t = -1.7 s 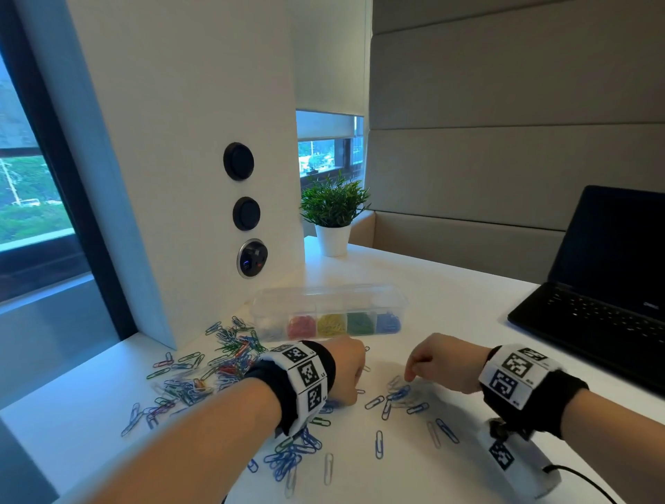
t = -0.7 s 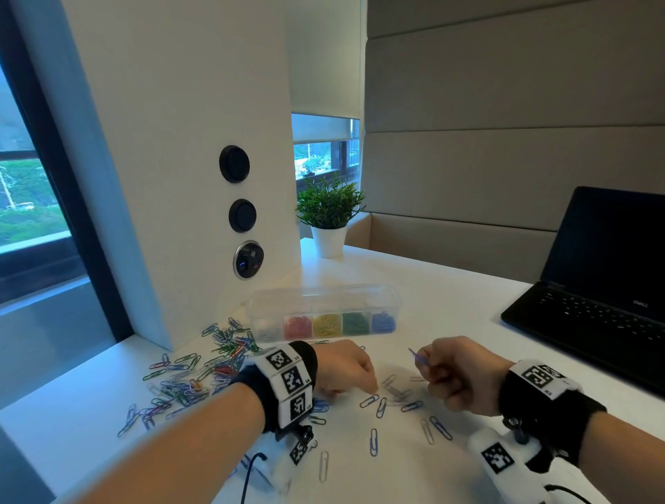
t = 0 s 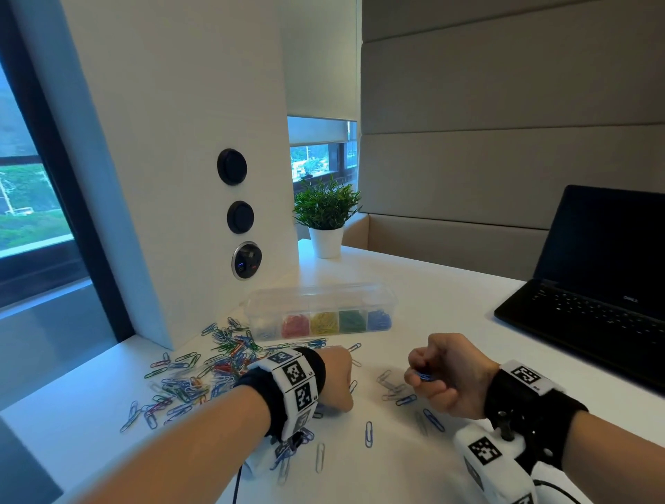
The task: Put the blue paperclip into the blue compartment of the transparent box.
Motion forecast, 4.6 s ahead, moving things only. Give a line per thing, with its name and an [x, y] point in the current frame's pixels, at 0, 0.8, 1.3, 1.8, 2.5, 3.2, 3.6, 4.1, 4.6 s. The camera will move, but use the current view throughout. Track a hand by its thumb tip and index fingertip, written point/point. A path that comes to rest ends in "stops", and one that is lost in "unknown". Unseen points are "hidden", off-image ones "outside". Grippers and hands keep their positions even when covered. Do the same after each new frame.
bunch of blue paperclips: [424, 375] [418, 399] [416, 395] [430, 388] [453, 378] [422, 350] [407, 336] hidden hidden
bunch of blue paperclips: hidden [347, 383] [325, 362] hidden hidden hidden [306, 321] hidden hidden
left hand: [343, 399]/[337, 401] [342, 373]/[328, 369] [328, 356]/[317, 345] [343, 361]/[324, 356] [371, 432]/[375, 427] [346, 317]/[333, 324] [317, 308]/[317, 311] [342, 359]/[335, 358] [336, 360]/[332, 356]
right hand: [424, 363]/[423, 365] [412, 346]/[391, 396] [406, 392]/[393, 395] [428, 418]/[440, 421] [438, 369]/[445, 371] [412, 389]/[412, 394] [411, 337]/[406, 335] [365, 339]/[361, 341] [369, 344]/[366, 347]

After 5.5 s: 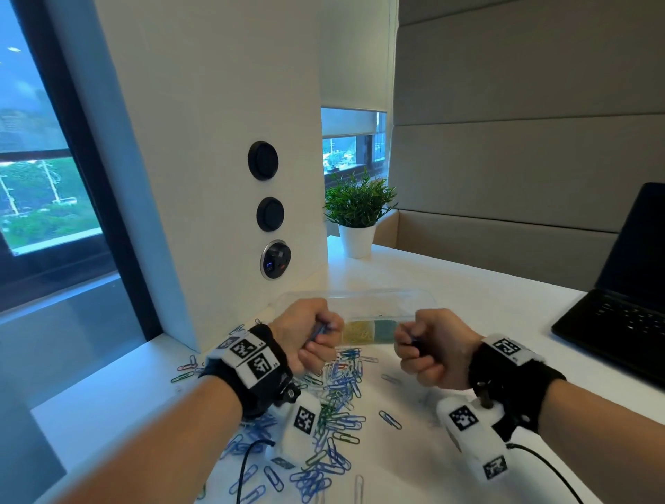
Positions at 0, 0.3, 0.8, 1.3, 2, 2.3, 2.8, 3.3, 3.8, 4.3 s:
bunch of blue paperclips: [418, 344] [417, 343] [416, 342] [415, 341] hidden hidden hidden hidden [418, 351] [414, 381]
bunch of blue paperclips: [319, 330] hidden hidden hidden hidden hidden [322, 346] hidden hidden hidden
left hand: [336, 327]/[329, 325] [343, 344]/[335, 359] [344, 389]/[347, 388] [364, 378]/[368, 374] [352, 346]/[346, 348] [336, 324]/[337, 340] [335, 337]/[329, 339] [352, 377]/[350, 373] [352, 382]/[342, 383] [342, 351]/[332, 363]
right hand: [408, 341]/[404, 341] [384, 375]/[384, 386] [385, 414]/[393, 413] [415, 348]/[414, 344] [380, 364]/[377, 371] [368, 387]/[367, 382] [371, 384]/[372, 380] [383, 388]/[391, 396] [414, 351]/[411, 352] [391, 372]/[384, 378]

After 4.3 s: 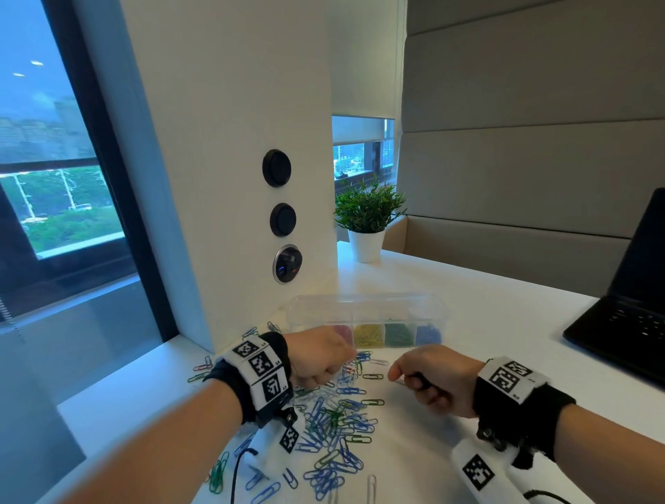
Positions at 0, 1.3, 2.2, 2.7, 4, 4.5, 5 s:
bunch of blue paperclips: [424, 382] hidden [392, 375] [393, 427] hidden [395, 432] [384, 415]
left hand: [353, 353]/[344, 364] [327, 415]/[314, 408] [334, 486]/[327, 468] [329, 490]/[326, 473] [313, 468]/[306, 479] [323, 477]/[325, 469] [321, 468]/[314, 482]
right hand: [401, 374]/[395, 379] [354, 390]/[358, 391] [387, 370]/[385, 365] [373, 425]/[362, 434] [363, 453]/[360, 468] [367, 427]/[384, 427] [378, 415]/[378, 415]

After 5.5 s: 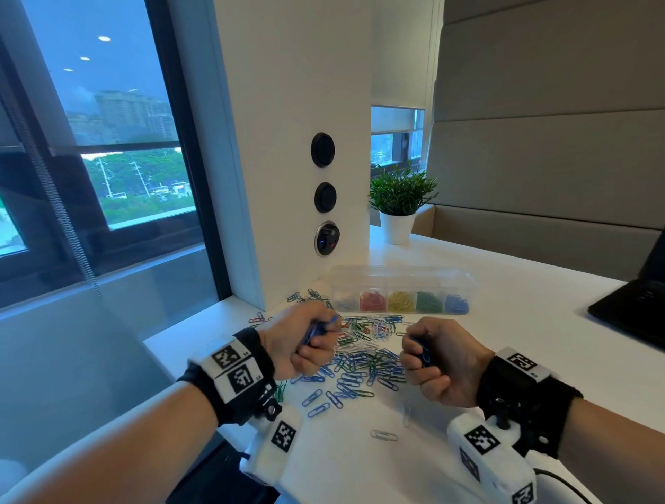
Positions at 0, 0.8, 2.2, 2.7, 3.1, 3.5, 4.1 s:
left hand: [332, 323]/[322, 327] [310, 357]/[309, 365] [323, 415]/[325, 360] [316, 404]/[319, 367] [321, 408]/[319, 366] [339, 411]/[324, 375] [320, 375]/[314, 385]
right hand: [406, 341]/[418, 350] [350, 383]/[345, 384] [358, 392]/[358, 369] [344, 390]/[340, 375] [347, 384]/[347, 385] [358, 381]/[360, 387] [364, 374]/[370, 388]

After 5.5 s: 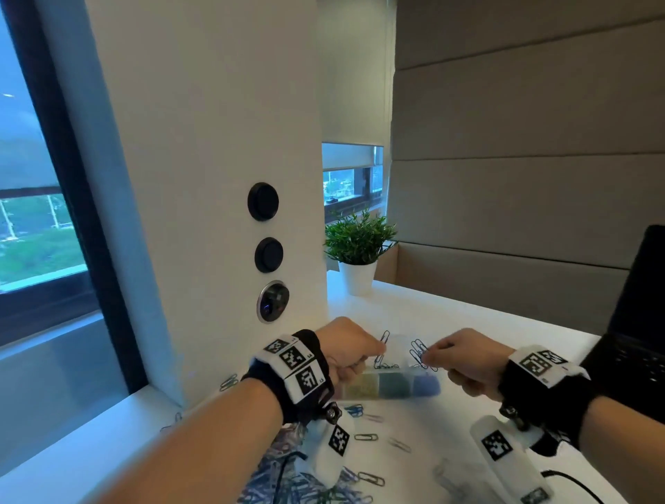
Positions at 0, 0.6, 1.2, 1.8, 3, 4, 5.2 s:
bunch of blue paperclips: [420, 353] [439, 346] [457, 340] [422, 377] stops
bunch of blue paperclips: [381, 348] [416, 338] [397, 342] [379, 347] [409, 347] [425, 382] [425, 382]
bunch of silver paperclips: hidden hidden hidden hidden hidden [451, 478] [495, 460]
left hand: [381, 351]/[369, 351] [419, 345]/[405, 345] [393, 319]/[402, 334] [381, 314]/[396, 334] [399, 296]/[423, 328] [377, 456]/[374, 447] [433, 473]/[430, 473]
right hand: [427, 365]/[434, 374] [442, 350]/[438, 361] [465, 300]/[437, 325] [433, 307]/[417, 310] [441, 348]/[434, 351] [464, 476]/[445, 443] [504, 458]/[493, 454]

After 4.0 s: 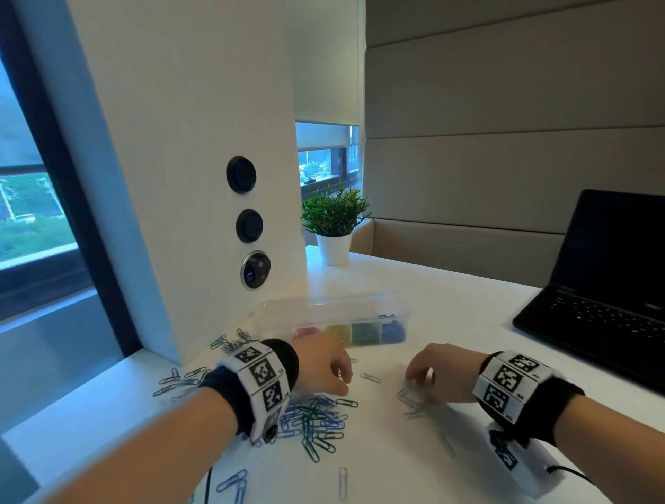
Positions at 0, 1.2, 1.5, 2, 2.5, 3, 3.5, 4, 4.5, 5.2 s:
bunch of silver paperclips: [412, 400] [445, 381] [455, 375] [444, 368] [433, 361] hidden hidden hidden hidden hidden
silver paperclip: [371, 377] [371, 377] [371, 377] [371, 377] [371, 376] [282, 317] hidden hidden hidden hidden
left hand: [350, 384]/[347, 380] [396, 396]/[395, 397] [371, 351]/[374, 349] [353, 332]/[346, 343] [367, 374]/[358, 376] [289, 316]/[290, 318] [316, 363]/[297, 373] [310, 368]/[302, 373] [309, 368]/[302, 371] [306, 383]/[305, 380]
right hand: [422, 396]/[408, 376] [453, 380]/[444, 378] [441, 379]/[438, 377] [416, 412]/[419, 416] [429, 354]/[425, 355] [355, 346]/[350, 352] [360, 353]/[363, 359] [346, 360]/[345, 368] [330, 376]/[338, 376] [341, 380]/[343, 379]

